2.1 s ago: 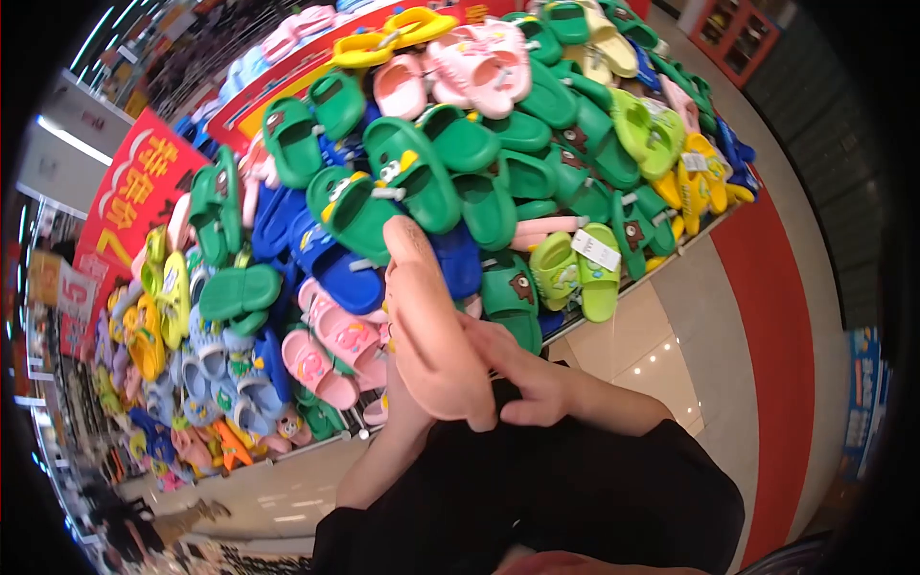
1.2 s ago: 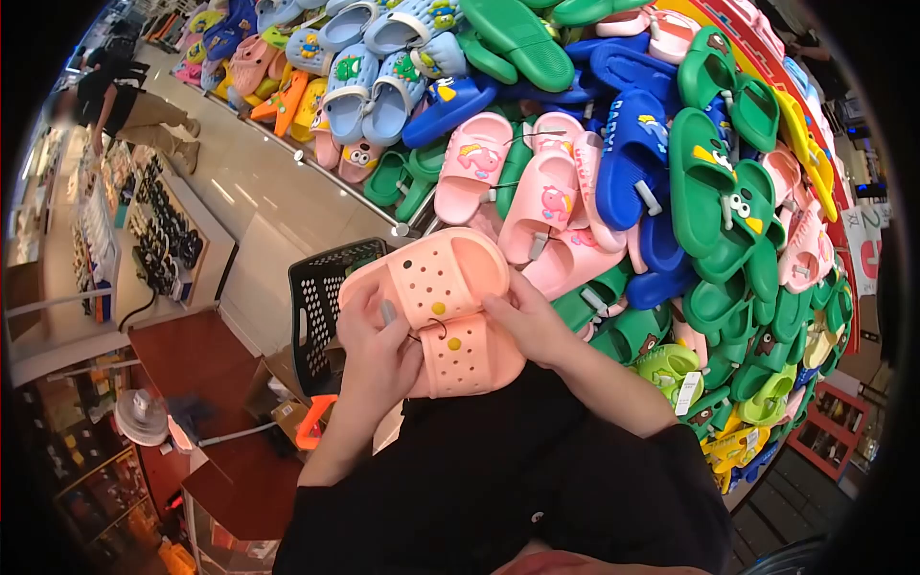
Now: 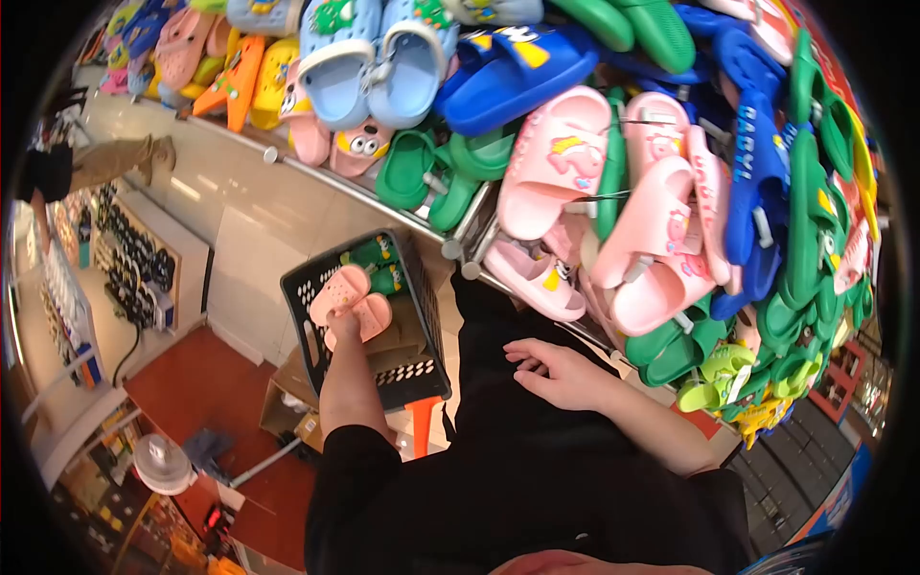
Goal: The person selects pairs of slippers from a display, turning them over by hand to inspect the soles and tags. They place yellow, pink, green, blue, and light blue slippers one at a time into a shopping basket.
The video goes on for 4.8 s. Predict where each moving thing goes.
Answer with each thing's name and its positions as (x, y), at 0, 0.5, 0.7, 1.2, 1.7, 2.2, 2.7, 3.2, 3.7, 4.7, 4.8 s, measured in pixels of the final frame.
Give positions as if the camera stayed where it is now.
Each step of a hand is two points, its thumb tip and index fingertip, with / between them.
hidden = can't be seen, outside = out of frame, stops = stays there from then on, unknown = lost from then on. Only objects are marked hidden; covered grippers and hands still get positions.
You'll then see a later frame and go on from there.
peach perforated slipper pair: (349, 305) (405, 325) (405, 325) (405, 325) (405, 325) (405, 325) (405, 325) hidden hidden hidden hidden
green bear slipper pair: (632, 26) (632, 26) (632, 26) outside (656, 6) outside hidden (814, 363) (784, 397) (777, 378) (779, 379)
left hand: (350, 312)/(337, 309) (379, 274)/(352, 252) (578, 169)/(568, 131) outside (687, 22)/(620, 12) (676, 13)/outside unknown
right hand: (522, 378)/(513, 350) (597, 398)/(589, 363) (625, 402)/(619, 370) (656, 413)/(657, 382) (673, 412)/(670, 380) (683, 404)/(678, 373) (709, 414)/(710, 381) (801, 442)/(811, 384) (792, 466)/(802, 398) (796, 408)/(788, 368) (798, 411)/(791, 369)

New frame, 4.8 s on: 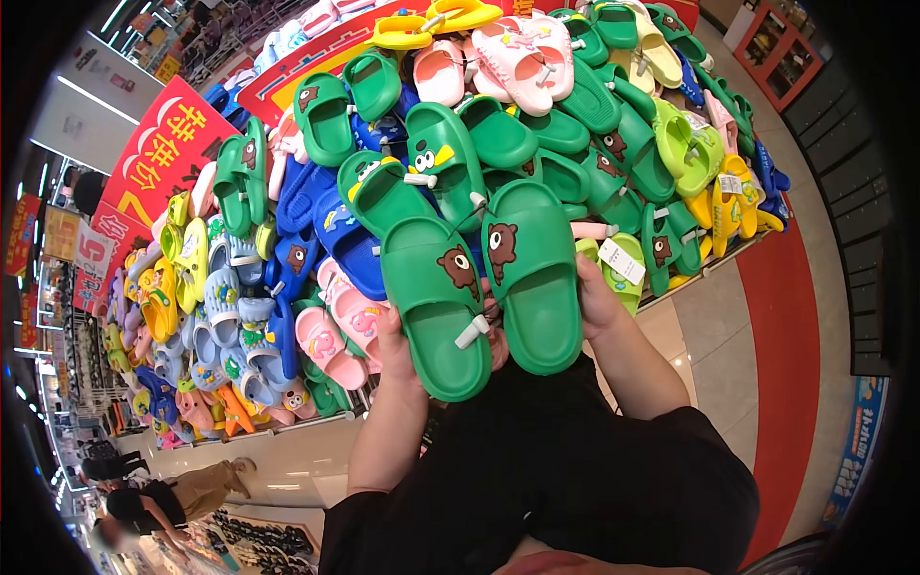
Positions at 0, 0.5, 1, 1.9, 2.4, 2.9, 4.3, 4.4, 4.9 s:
green bear slipper pair: (483, 292) (493, 288) (458, 307) (492, 319) (485, 309) (483, 314) (372, 465) (371, 470) (385, 478)
left hand: (394, 308)/(459, 262) (464, 332)/(404, 263) (425, 308)/(414, 279) (405, 325)/(471, 302) (430, 333)/(434, 296) (427, 370)/(395, 303) (372, 476)/(375, 453) (379, 476)/(381, 455) (389, 481)/(390, 478)
right hand: (576, 251)/(524, 248) (586, 291)/(520, 249) (505, 375)/(525, 276) (565, 265)/(537, 253) (556, 268)/(529, 246) (570, 275)/(533, 252) (420, 481)/(352, 453) (413, 482)/(351, 457) (384, 466)/(363, 447)

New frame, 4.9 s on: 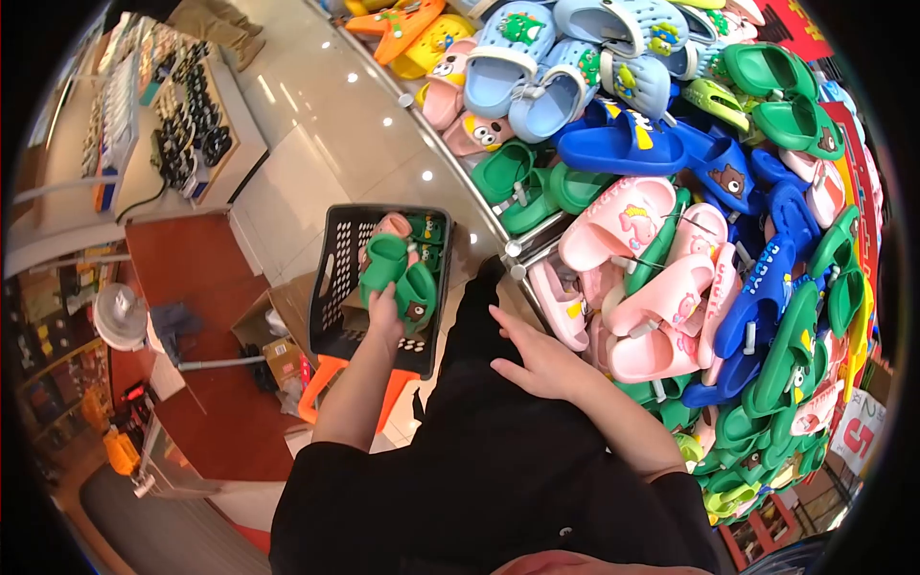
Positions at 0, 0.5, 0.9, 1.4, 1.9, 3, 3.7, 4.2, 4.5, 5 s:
green bear slipper pair: (400, 279) (443, 270) (443, 270) (443, 270) hidden hidden hidden hidden hidden hidden
pink unicorn slipper pair: (816, 184) (816, 184) (816, 184) (816, 184) (816, 184) (826, 179) (803, 461) (718, 460) (697, 443) (705, 444)
left hand: (395, 282)/(394, 275) (418, 247)/(406, 243) (441, 126)/(417, 105) (636, 99)/(622, 70) (721, 158)/(721, 132) (812, 189)/(803, 163) (772, 471)/(802, 476) (699, 465)/(713, 426) (697, 441)/(702, 401) (701, 445)/(714, 409)
right hand: (499, 367)/(500, 309) (556, 360)/(559, 312) (592, 380)/(599, 339) (609, 403)/(623, 365) (622, 420)/(638, 386) (639, 438)/(655, 411) (725, 546)/(766, 493) (721, 513)/(739, 467) (707, 496)/(720, 456) (699, 494)/(723, 464)

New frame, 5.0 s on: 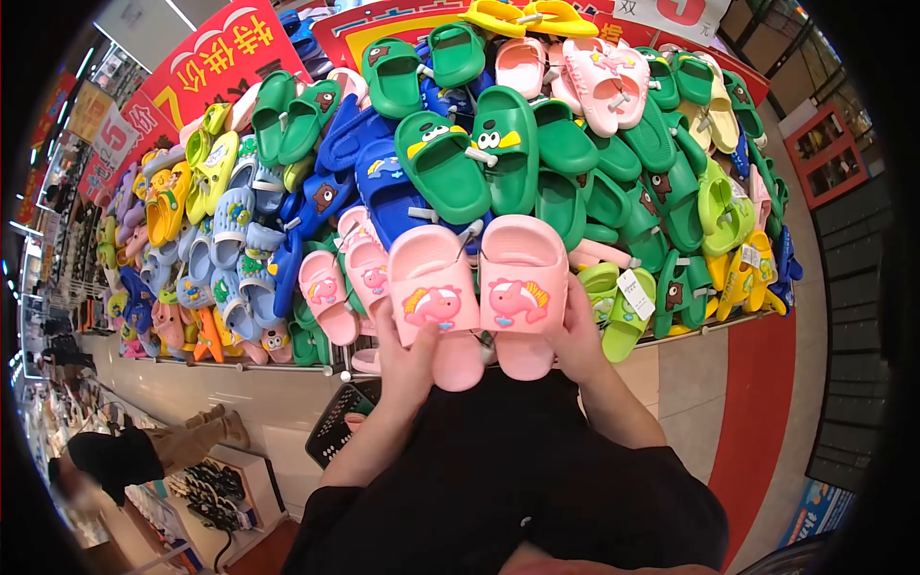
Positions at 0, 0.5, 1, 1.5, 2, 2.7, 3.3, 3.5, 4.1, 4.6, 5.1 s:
pink unicorn slipper pair: (479, 300) (476, 316) (421, 316) (420, 313) (430, 298) (412, 313) (418, 328) (414, 336) (444, 335) (431, 366) (360, 412)
left hand: (434, 319)/(415, 293) (482, 352)/(447, 295) (478, 348)/(462, 296) (477, 341)/(464, 294) (480, 336)/(469, 292) (477, 337)/(469, 295) (481, 348)/(476, 305) (478, 348)/(472, 306) (446, 367)/(405, 337) (408, 356)/(436, 339) (390, 392)/(399, 376)
right hand: (538, 321)/(548, 268) (481, 396)/(480, 304) (462, 388)/(452, 330) (482, 326)/(489, 280) (515, 290)/(504, 293) (487, 361)/(482, 340) (528, 304)/(523, 323) (513, 313)/(504, 297) (489, 337)/(489, 298) (494, 323)/(487, 294) (412, 330)/(399, 306)

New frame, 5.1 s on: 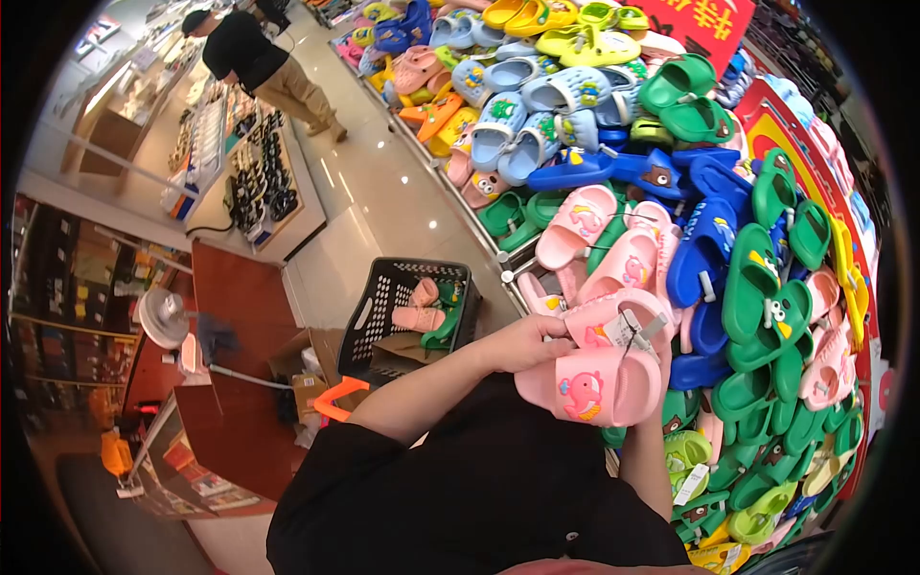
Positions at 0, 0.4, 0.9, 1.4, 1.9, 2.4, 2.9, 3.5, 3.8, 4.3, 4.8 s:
pink unicorn slipper pair: (599, 359) (494, 312) (411, 306) (417, 297) (412, 237) stops
yellow cartoon clog pair: (529, 13) (529, 13) (529, 13) (529, 13) (529, 13) (529, 13) (529, 13) (529, 13) (529, 13) (523, 14) (672, 232)
black shopping basket with orange handle: (407, 322) (407, 322) (407, 322) (407, 322) (407, 322) (419, 300) (414, 256) (418, 217) stops
left hand: (574, 350)/(584, 346) (481, 317)/(493, 307) (402, 319)/(407, 323) (423, 308)/(419, 307) (421, 401)/(416, 393) (427, 381)/(426, 373) (420, 313)/(417, 308) (461, 217)/(459, 211) (526, 43)/(509, 37) (517, 29)/(518, 24) (585, 266)/(606, 252)
right hand: (642, 343)/(644, 314) (524, 318)/(531, 296) (505, 323)/(506, 309) (529, 329)/(530, 315) (557, 356)/(555, 336) (563, 385)/(559, 365) (560, 382)/(554, 361) (526, 275)/(530, 258) (536, 267)/(543, 251) (550, 298)/(559, 280) (684, 282)/(699, 266)

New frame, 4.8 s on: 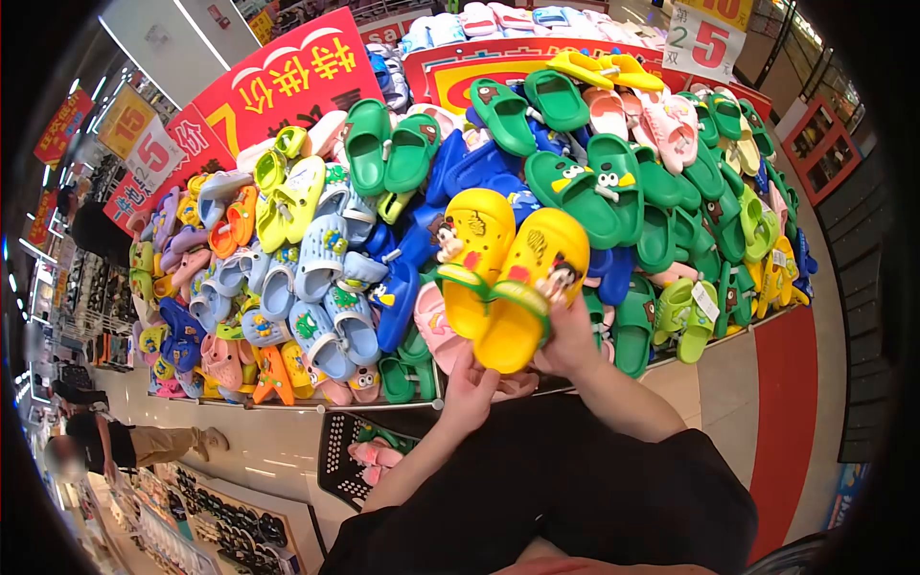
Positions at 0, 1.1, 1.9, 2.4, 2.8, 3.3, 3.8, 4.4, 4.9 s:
yellow cartoon clog pair: (506, 279) (565, 330) (475, 321) (448, 302) (470, 312) (470, 311) (476, 315) (481, 318) (545, 339)
left hand: (492, 365)/(488, 337) (536, 359)/(516, 310) (548, 341)/(514, 292) (521, 302)/(484, 261) (536, 316)/(497, 273) (540, 318)/(504, 272) (544, 325)/(511, 276) (540, 352)/(508, 292) (518, 355)/(533, 311)
right hand: (555, 297)/(545, 266) (629, 321)/(585, 306) (592, 341)/(568, 284) (551, 386)/(528, 372) (575, 319)/(555, 304) (576, 313)/(556, 309) (568, 329)/(552, 310) (570, 326)/(559, 335) (586, 327)/(562, 293)

